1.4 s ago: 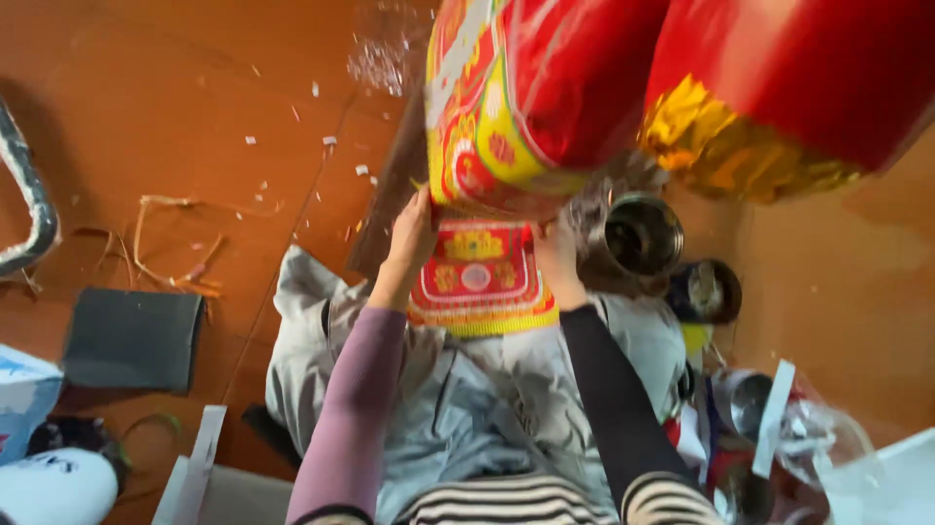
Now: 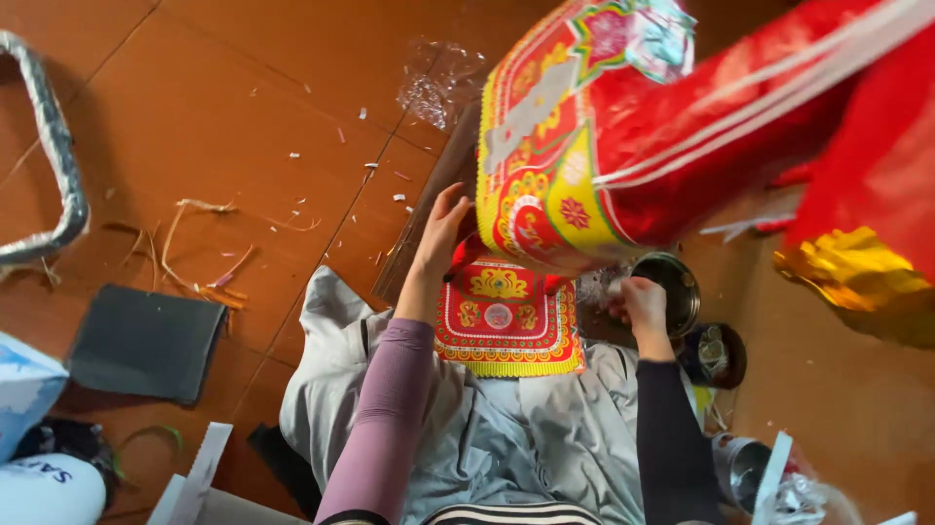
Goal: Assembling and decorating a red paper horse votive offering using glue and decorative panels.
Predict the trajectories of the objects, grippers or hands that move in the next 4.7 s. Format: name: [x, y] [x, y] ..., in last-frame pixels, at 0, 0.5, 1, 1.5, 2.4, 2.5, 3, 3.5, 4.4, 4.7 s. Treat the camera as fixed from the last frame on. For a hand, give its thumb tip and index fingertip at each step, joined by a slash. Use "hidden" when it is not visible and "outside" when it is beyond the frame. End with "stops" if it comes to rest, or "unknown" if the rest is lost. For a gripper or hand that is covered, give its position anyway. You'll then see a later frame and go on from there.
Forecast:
red paper horse with decorative panels: [643, 139] [649, 140] [657, 121] [648, 120] [649, 136] [647, 150] [557, 139] [518, 116] [513, 158] [496, 148]
left hand: [464, 200]/[465, 184] [479, 204]/[476, 183] [494, 199]/[485, 173] [496, 197]/[490, 174] [486, 203]/[484, 179] [477, 203]/[476, 184] [463, 206]/[455, 182] [482, 253]/[473, 229] [482, 258]/[472, 254] [482, 258]/[476, 251]
right hand: [617, 282]/[612, 288] [439, 158]/[435, 155] [503, 122]/[504, 120] [506, 154]/[494, 160] [458, 221]/[452, 203] [462, 295]/[445, 266] [577, 347]/[568, 331] [574, 270]/[595, 239] [589, 287]/[595, 262] [618, 258]/[614, 238]

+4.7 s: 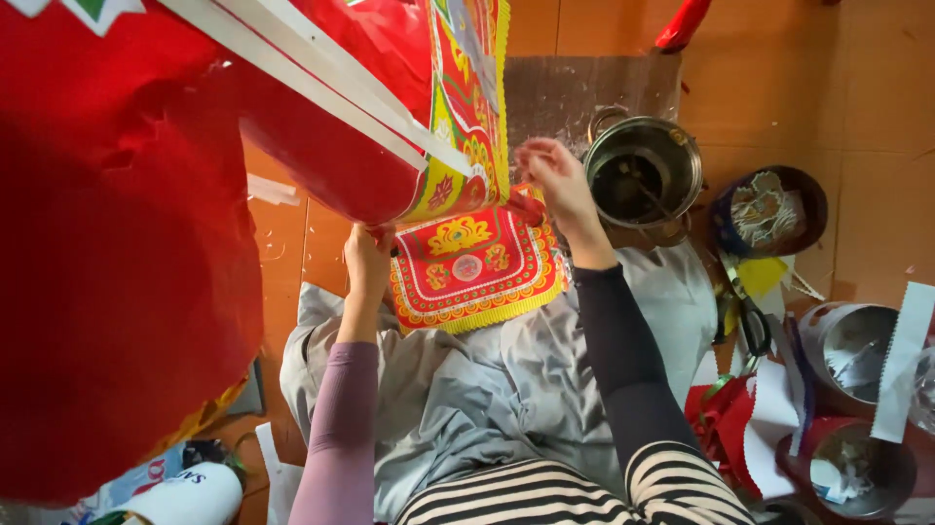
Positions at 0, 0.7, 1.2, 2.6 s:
red paper horse with decorative panels: [343, 117] [359, 117] [340, 88] [400, 135]
left hand: [390, 225]/[381, 222] [396, 234]/[388, 231] [402, 220]/[389, 212] [312, 261]/[339, 207]
right hand: [525, 166]/[520, 143] [519, 80]/[500, 71] [513, 149]/[527, 110] [627, 249]/[628, 243]

